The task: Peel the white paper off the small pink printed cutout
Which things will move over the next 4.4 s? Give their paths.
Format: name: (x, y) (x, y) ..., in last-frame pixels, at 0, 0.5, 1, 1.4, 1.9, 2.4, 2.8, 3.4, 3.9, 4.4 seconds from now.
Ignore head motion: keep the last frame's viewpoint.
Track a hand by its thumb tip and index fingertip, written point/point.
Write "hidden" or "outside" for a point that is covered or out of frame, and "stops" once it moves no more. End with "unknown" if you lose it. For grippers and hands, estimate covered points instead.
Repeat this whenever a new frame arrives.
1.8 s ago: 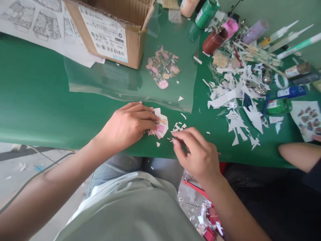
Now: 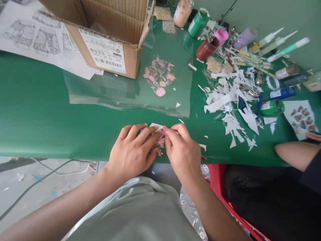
thin red-handled craft knife: (183, 143) (186, 145) (187, 144) (183, 140) (184, 141) (185, 141) (187, 143) (191, 147) (185, 144) (185, 145)
left hand: (156, 146)/(164, 132) (156, 146)/(164, 133) (152, 144)/(163, 135) (146, 139)/(157, 140) (145, 138)/(157, 138) (146, 138)/(157, 139) (145, 138)/(157, 139) (146, 137)/(156, 139) (149, 140)/(158, 140) (150, 139)/(157, 140)
right hand: (168, 133)/(162, 127) (171, 135)/(165, 131) (179, 137)/(174, 132) (165, 135)/(160, 135) (165, 136)/(160, 136) (165, 136)/(160, 136) (167, 138)/(162, 138) (178, 140)/(171, 141) (169, 139)/(162, 137) (169, 138)/(161, 137)

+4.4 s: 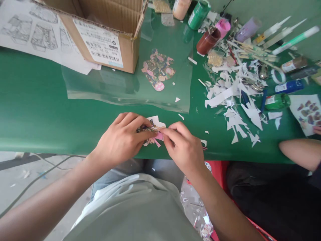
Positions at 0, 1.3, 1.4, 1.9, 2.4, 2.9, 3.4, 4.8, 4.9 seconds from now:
thin red-handled craft knife: (184, 139) (190, 143) (190, 144) (185, 138) (195, 146) (182, 128) (181, 129) (188, 142) (187, 144)
right hand: (167, 132)/(160, 132) (173, 136)/(166, 135) (174, 137)/(168, 136) (177, 133)/(170, 132) (178, 141)/(174, 139) (163, 132)/(161, 137) (162, 132)/(160, 137) (166, 136)/(164, 141) (166, 137)/(164, 141)

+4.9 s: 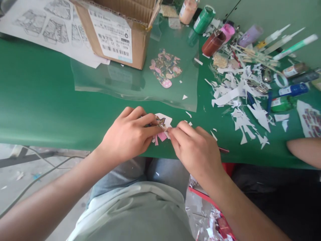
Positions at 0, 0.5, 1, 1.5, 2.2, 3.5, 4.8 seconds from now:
thin red-handled craft knife: (198, 141) (195, 145) (193, 148) (191, 152) (198, 148) (192, 130) (199, 132)
left hand: (154, 130)/(162, 131) (157, 136)/(163, 133) (157, 136)/(162, 133) (155, 133)/(159, 133) (152, 121)/(160, 122) (152, 127)/(163, 128) (152, 128)/(166, 125)
right hand: (175, 133)/(172, 138) (175, 134)/(172, 139) (178, 141)/(176, 140) (171, 147)/(167, 139) (180, 143)/(176, 139) (178, 125)/(172, 127) (183, 128)/(177, 133)

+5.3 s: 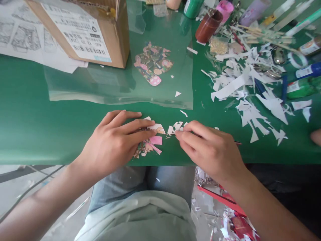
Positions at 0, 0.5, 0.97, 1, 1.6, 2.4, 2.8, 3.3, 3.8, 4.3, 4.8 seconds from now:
pink printed paper cutout: (150, 138) (151, 140) (155, 142) (155, 141) (158, 140) (151, 140) (149, 137) (149, 137) (149, 138) (146, 137) (144, 134)
thin red-handled craft knife: (205, 138) (189, 139) (184, 136) (183, 135) (191, 141) (190, 135) (189, 134) (190, 135) (195, 137) (194, 133) (186, 135)
left hand: (141, 136)/(158, 132) (142, 137)/(154, 134) (144, 140)/(159, 133) (145, 141)/(158, 133) (150, 143)/(161, 129) (142, 142)/(161, 134) (138, 136)/(158, 132) (137, 135)/(158, 132) (138, 136)/(158, 132) (141, 135)/(160, 135) (142, 131)/(151, 135)
right hand: (185, 134)/(180, 141) (179, 134)/(177, 136) (179, 132)/(172, 128) (177, 132)/(171, 129) (172, 129)/(166, 124) (178, 130)/(169, 127) (172, 131)/(163, 132) (172, 131)/(163, 132) (176, 134)/(166, 131) (179, 131)/(169, 133) (170, 132)/(176, 135)

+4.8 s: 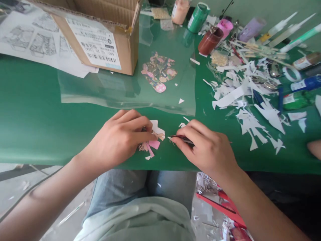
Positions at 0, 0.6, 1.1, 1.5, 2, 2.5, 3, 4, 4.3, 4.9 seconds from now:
pink printed paper cutout: (149, 138) (149, 130) (149, 130) (149, 130) (152, 137) (154, 136) (153, 137) (148, 133) (149, 133) (150, 137)
thin red-handled craft knife: (190, 140) (186, 147) (192, 148) (193, 151) (187, 147) (189, 146) (199, 150) (189, 146) (194, 148) (183, 145)
left hand: (148, 134)/(156, 139) (149, 156)/(163, 143) (149, 157)/(163, 143) (150, 156)/(162, 144) (163, 156)/(162, 137) (156, 146)/(164, 136) (156, 147)/(164, 136) (142, 148)/(161, 143) (143, 146)/(160, 142) (145, 149)/(160, 140)
right hand: (174, 137)/(180, 140) (175, 141)/(169, 142) (174, 142)/(166, 142) (179, 148)/(171, 146) (179, 138)/(172, 135) (177, 135)/(168, 132) (178, 138)/(172, 135) (170, 141)/(162, 139) (175, 143)/(164, 140) (174, 136)/(166, 137)

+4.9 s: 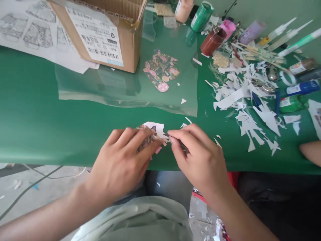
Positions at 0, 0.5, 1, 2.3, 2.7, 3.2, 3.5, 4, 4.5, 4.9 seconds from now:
thin red-handled craft knife: (186, 146) (188, 148) (188, 148) (189, 144) (186, 144) (191, 141) (195, 147) (199, 154) (180, 147) (177, 146)
left hand: (147, 148)/(162, 140) (150, 150)/(158, 140) (149, 150)/(158, 140) (147, 151)/(160, 143) (141, 145)/(158, 144) (142, 145)/(158, 144) (141, 144)/(156, 142) (140, 143)/(153, 145) (144, 146)/(157, 140) (143, 147)/(156, 141)
right hand: (177, 137)/(168, 137) (169, 139)/(161, 136) (169, 139)/(161, 136) (178, 136)/(170, 137) (169, 138)/(161, 141) (172, 141)/(163, 143) (175, 148)/(166, 143) (179, 151)/(172, 145) (169, 141)/(162, 140) (166, 139)/(160, 139)

